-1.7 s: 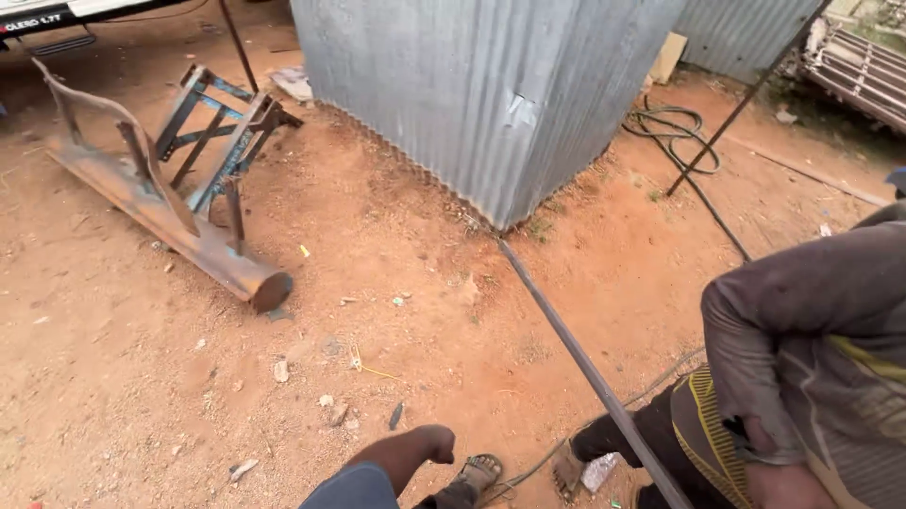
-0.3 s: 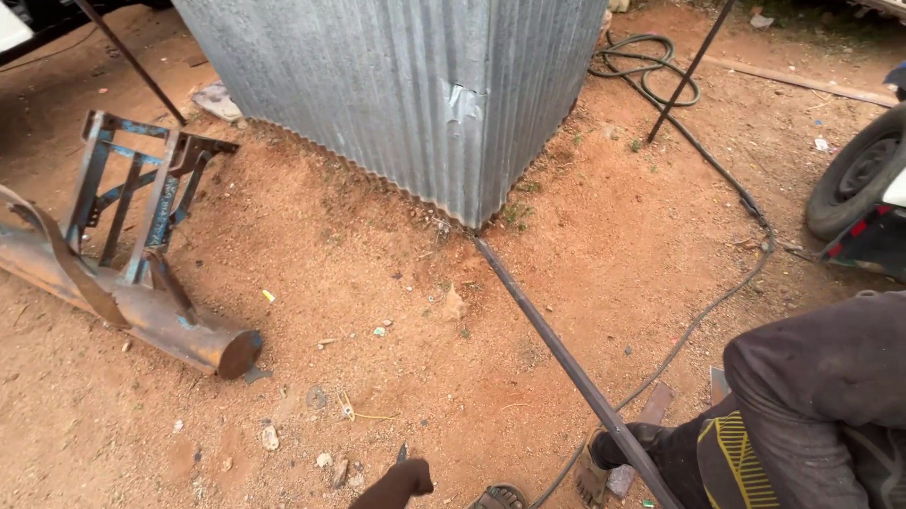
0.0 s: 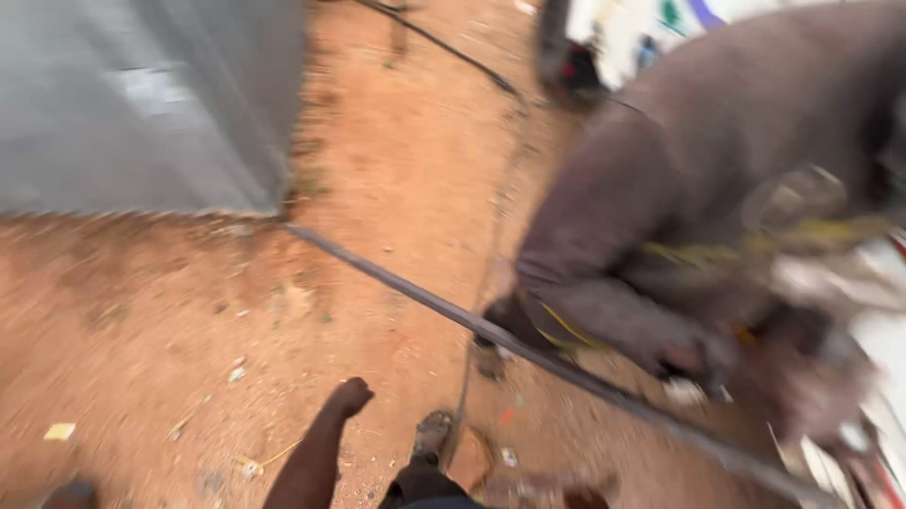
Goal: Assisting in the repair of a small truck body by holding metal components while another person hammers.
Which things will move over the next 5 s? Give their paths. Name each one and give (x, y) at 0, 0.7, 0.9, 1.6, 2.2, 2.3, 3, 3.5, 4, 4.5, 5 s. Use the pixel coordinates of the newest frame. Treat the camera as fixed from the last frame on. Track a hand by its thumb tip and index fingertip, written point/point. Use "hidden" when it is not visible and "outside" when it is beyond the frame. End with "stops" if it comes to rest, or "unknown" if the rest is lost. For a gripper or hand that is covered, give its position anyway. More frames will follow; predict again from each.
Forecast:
left hand: (378, 393)/(370, 391) (486, 437)/(484, 421) (488, 439)/(485, 423) outside/(427, 498) outside/(442, 500) outside/(446, 493) (466, 504)/(458, 489) (455, 503)/(446, 489) outside/(432, 500) (441, 473)/(431, 459) (466, 491)/(459, 476)

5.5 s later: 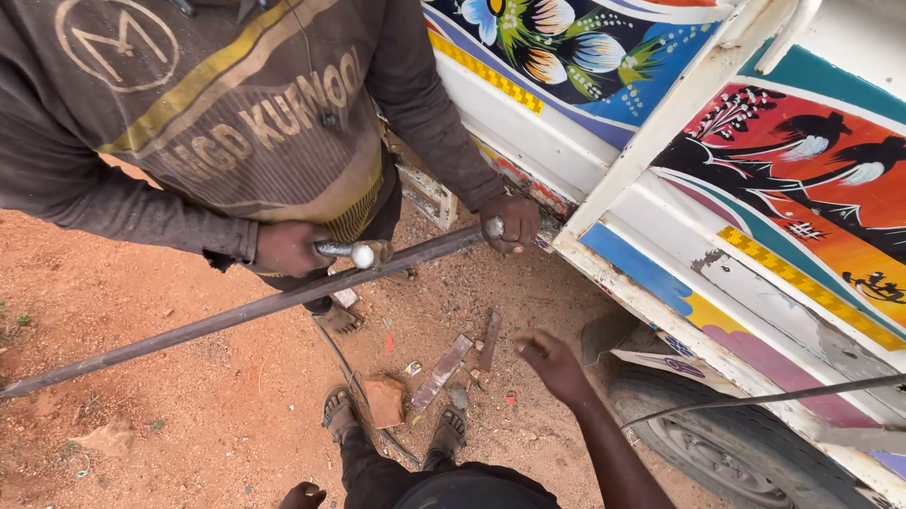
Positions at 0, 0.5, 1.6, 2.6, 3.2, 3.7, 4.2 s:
left hand: (333, 489)/(320, 485) (348, 435)/(342, 429) (344, 456)/(335, 452) (356, 382)/(352, 372) (493, 475)/(483, 459) outside outside
right hand: (520, 346)/(515, 338) (511, 385)/(511, 376) (498, 406)/(500, 399) outside outside unknown

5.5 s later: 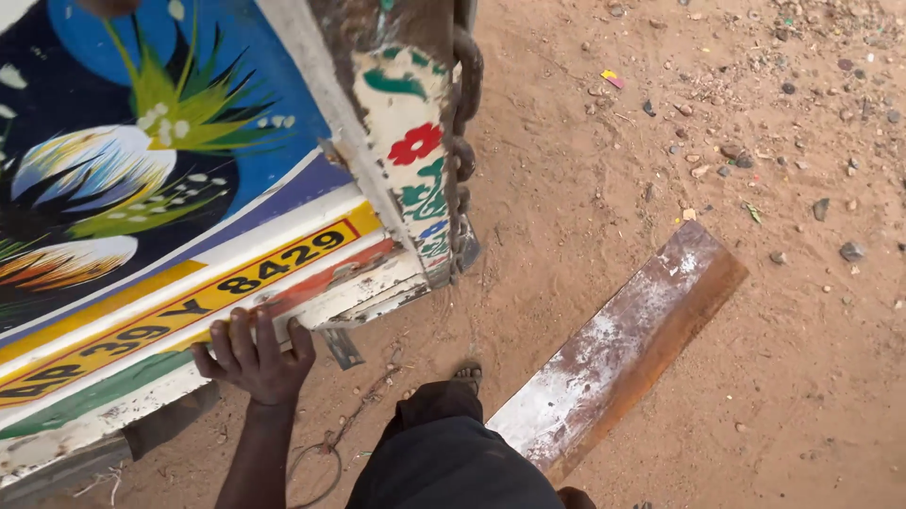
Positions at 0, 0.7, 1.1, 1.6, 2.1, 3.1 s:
heavy metal chain: (464, 141) (464, 141) (476, 192) (479, 293) (453, 506) outside
left hand: (290, 320)/(261, 305) (341, 283)/(297, 285) (464, 286)/(450, 285) (538, 376)/(526, 375) outside/(474, 481) outside
right hand: (556, 482)/(555, 488) (499, 242)/(465, 195) (483, 259)/(484, 252) (497, 347)/(459, 322) (412, 266)/(383, 289) (640, 352)/(624, 341)

